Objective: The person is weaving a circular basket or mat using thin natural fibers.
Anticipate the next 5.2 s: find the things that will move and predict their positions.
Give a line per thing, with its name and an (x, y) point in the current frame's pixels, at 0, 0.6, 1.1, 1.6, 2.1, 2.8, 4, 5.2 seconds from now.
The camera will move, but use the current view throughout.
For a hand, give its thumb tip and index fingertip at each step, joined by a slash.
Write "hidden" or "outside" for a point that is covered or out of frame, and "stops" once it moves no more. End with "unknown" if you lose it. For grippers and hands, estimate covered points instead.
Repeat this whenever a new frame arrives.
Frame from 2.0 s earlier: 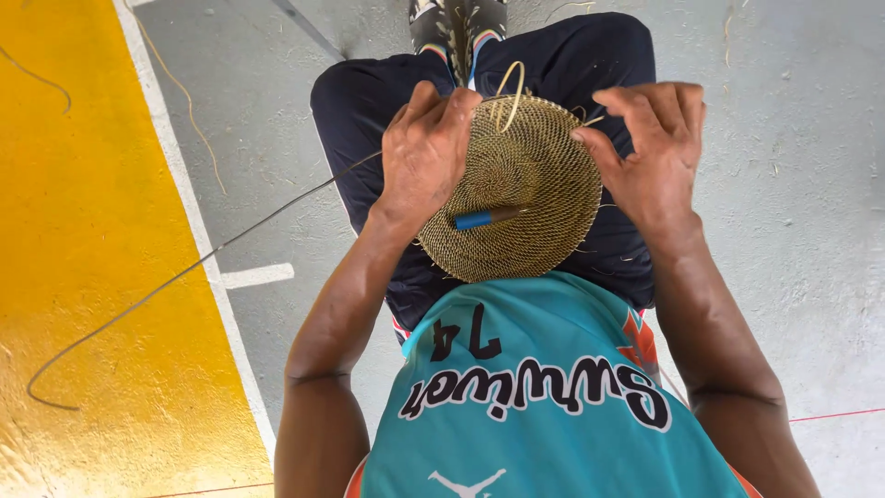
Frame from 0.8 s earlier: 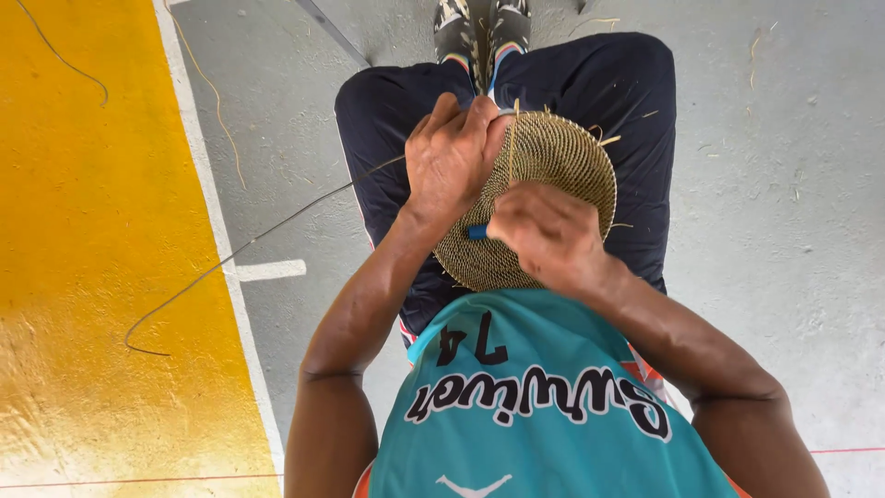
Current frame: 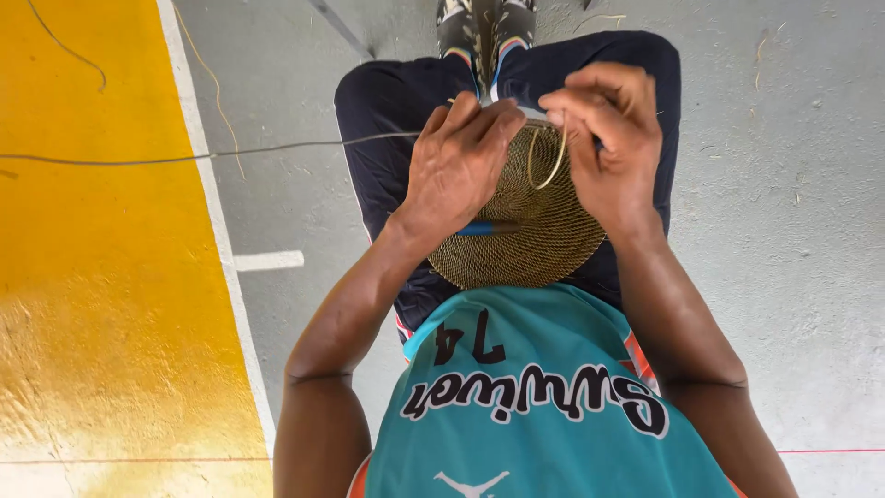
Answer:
pale weaving fiber strip: (550, 169) (554, 161) (556, 152) (556, 73) (518, 127) (520, 183) (547, 154) (541, 76)
long dark core fiber: (207, 156) (214, 185) (219, 208) (218, 189) (228, 227) (234, 246) (224, 236) (223, 227)
left hand: (508, 137)/(513, 116) (506, 130)/(509, 93) (511, 131)/(511, 101) (507, 122)/(504, 112) (507, 126)/(492, 124) (509, 125)/(491, 128) (486, 145)/(493, 117) (498, 125)/(491, 118)
right hand: (561, 108)/(552, 98) (538, 106)/(545, 101) (535, 111)/(536, 113) (525, 144)/(530, 130) (522, 215)/(521, 228) (501, 260)/(495, 251) (531, 111)/(533, 105) (516, 128)/(516, 126)

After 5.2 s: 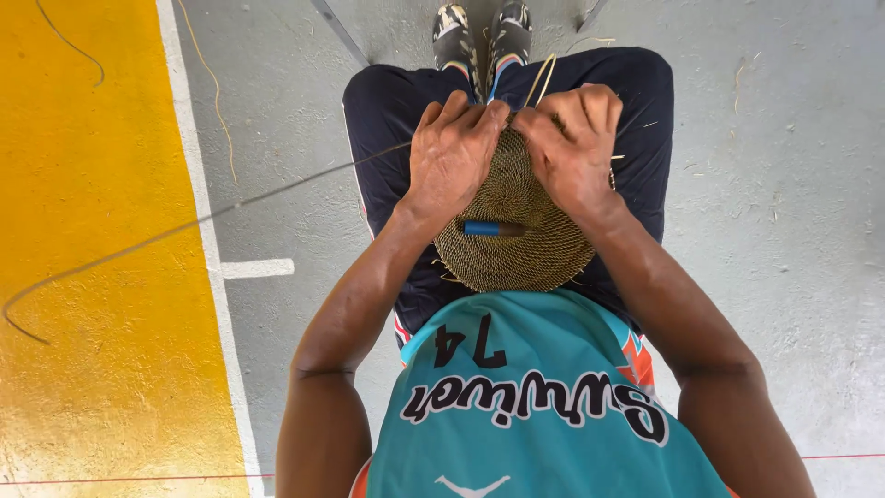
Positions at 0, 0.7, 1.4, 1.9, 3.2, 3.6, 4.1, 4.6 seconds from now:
pale weaving fiber strip: (545, 72) (522, 161) (549, 122) (545, 126) (514, 148) (533, 117) stops
long dark core fiber: (225, 210) (228, 249) (213, 199) (222, 221) (224, 236) (227, 218) (226, 239) (225, 222)
left hand: (501, 119)/(495, 112) (505, 130)/(490, 127) (493, 128)/(505, 108) (500, 131)/(501, 109) (504, 125)/(488, 119) (492, 134)/(497, 114) (498, 131)/(495, 106) (499, 137)/(497, 115)
right hand: (520, 122)/(520, 119) (519, 227)/(512, 231) (538, 91)/(542, 83) (532, 104)/(534, 100) (520, 225)/(512, 223) (542, 88)/(537, 65) (526, 104)/(526, 100) (522, 108)/(520, 110)

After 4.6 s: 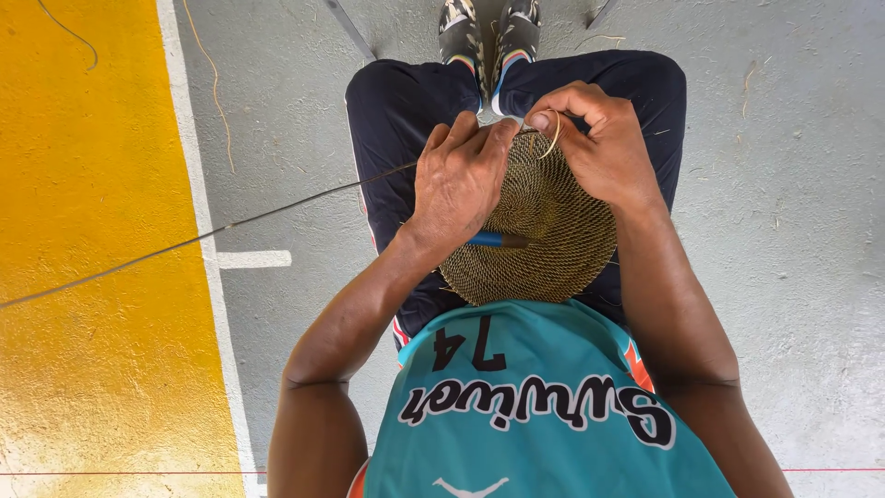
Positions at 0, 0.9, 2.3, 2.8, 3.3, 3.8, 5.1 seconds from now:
round woven basket: (527, 219) (530, 220) (527, 189) (526, 189) (533, 195) (537, 195) (546, 183)
blue-handled awl: (499, 239) (499, 239) (492, 219) (511, 210) (510, 195) (523, 162) (514, 151)
pale weaving fiber strip: (555, 138) (561, 139) (559, 69) stops
long dark core fiber: (221, 228) (222, 242) (223, 235) (227, 251) (222, 242) (232, 260) (253, 314)
left hand: (509, 143)/(508, 121) (511, 146)/(509, 128) (485, 103)/(484, 100) (480, 112)/(474, 104) (494, 112)/(476, 104) (494, 115)/(479, 105) (474, 129)/(468, 126)
right hand: (534, 114)/(531, 115) (535, 123)/(533, 123) (504, 235)/(501, 204) (502, 208)/(511, 193) (503, 151)/(509, 126) (502, 153)/(513, 129) (494, 152)/(501, 132)

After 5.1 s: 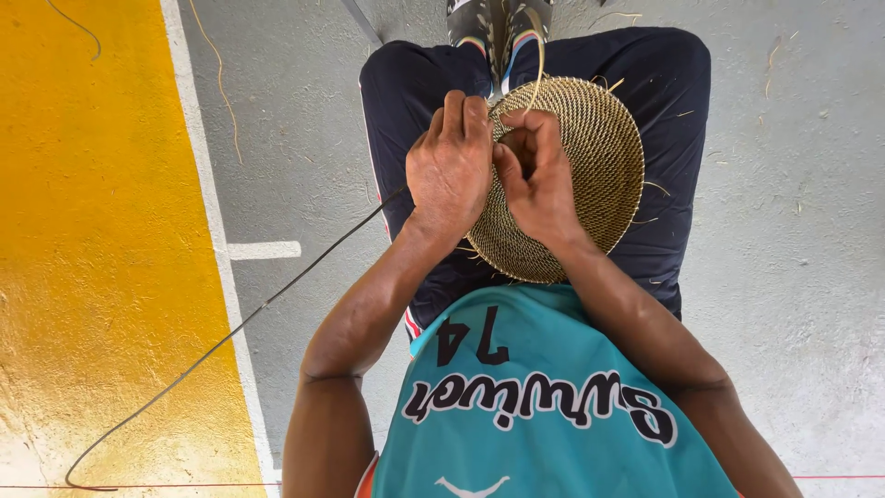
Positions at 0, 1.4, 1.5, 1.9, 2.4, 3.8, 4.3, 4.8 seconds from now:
round woven basket: (553, 180) (549, 181) (551, 183) (550, 182) (548, 181) (552, 181) (553, 183) (531, 178)
blue-handled awl: (517, 149) (514, 161) (513, 165) (512, 160) (504, 182) (508, 167) (504, 170) (509, 197)
long dark core fiber: (256, 311) (271, 302) (281, 303) (279, 313) (296, 315) (287, 300) (277, 297) (227, 279)
left hand: (479, 123)/(473, 121) (478, 127)/(459, 123) (476, 129)/(459, 125) (475, 135)/(462, 120) (474, 132)/(467, 109) (474, 137)/(474, 107) (472, 141)/(479, 103) (470, 114)/(470, 81)
right hand: (500, 147)/(507, 126) (487, 162)/(492, 124) (486, 166)/(492, 129) (494, 158)/(490, 123) (490, 157)/(486, 127) (490, 173)/(486, 135) (484, 173)/(486, 137) (499, 209)/(494, 163)

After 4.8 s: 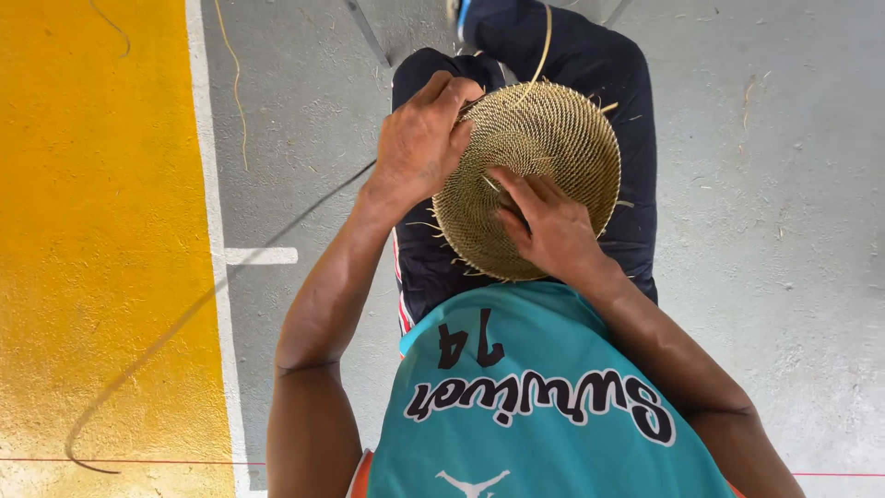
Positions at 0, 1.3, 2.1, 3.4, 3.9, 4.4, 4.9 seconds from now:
round woven basket: (527, 181) (512, 198) (499, 192) (506, 185) (502, 187) (509, 192) (512, 192)
blue-handled awl: (506, 201) (493, 225) stops
pale weaving fiber strip: (545, 55) (545, 55) (552, 94) (517, 96) (503, 79) (488, 130) (535, 77)
long dark core fiber: (235, 270) (211, 138) (205, 202) (205, 191) (201, 170) (200, 172) (214, 191)
left hand: (470, 123)/(471, 91) (494, 110)/(496, 98) (491, 103)/(488, 93) (488, 96)/(480, 89) (487, 94)/(482, 89) (498, 101)/(480, 98) (483, 104)/(483, 96)
right hand: (497, 211)/(493, 167) (571, 121)/(573, 114) (503, 115)/(515, 89) (510, 79)/(512, 76) (516, 94)/(518, 73) (504, 154)/(505, 157) (548, 71)/(558, 66)

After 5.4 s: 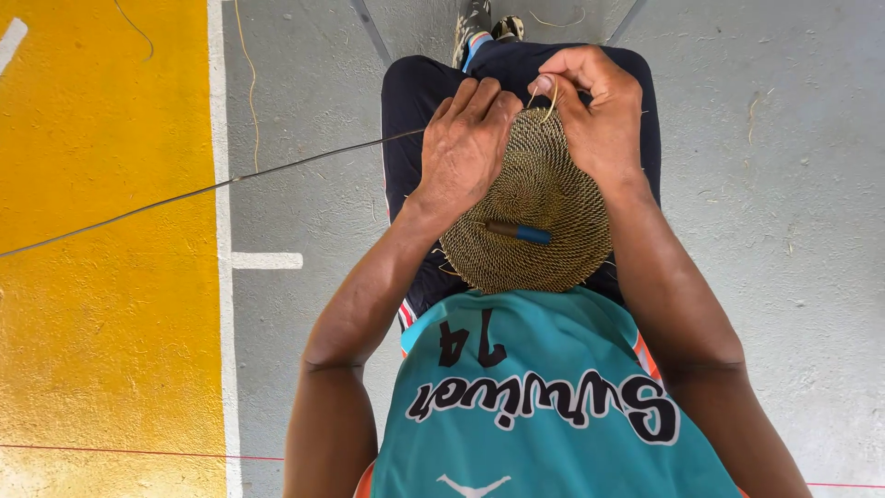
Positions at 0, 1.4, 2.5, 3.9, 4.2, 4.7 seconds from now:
round woven basket: (526, 201) (523, 204) (539, 205) (541, 219) stops
pale weaving fiber strip: (552, 97) (534, 105) (561, 36) (539, 126) (536, 126) hidden
long dark core fiber: (228, 183) (227, 179) (214, 193) (236, 211) (238, 187) (248, 190)
left hand: (517, 113)/(507, 106) (518, 117)/(512, 108) (506, 112)/(504, 101) (523, 130)/(509, 122) (525, 133)/(511, 124) (517, 123)/(513, 119)
right hand: (541, 75)/(546, 72) (545, 125)/(533, 91) (580, 74)/(591, 68) (540, 124)/(546, 111) (547, 117)/(544, 116) (568, 149)/(573, 148)

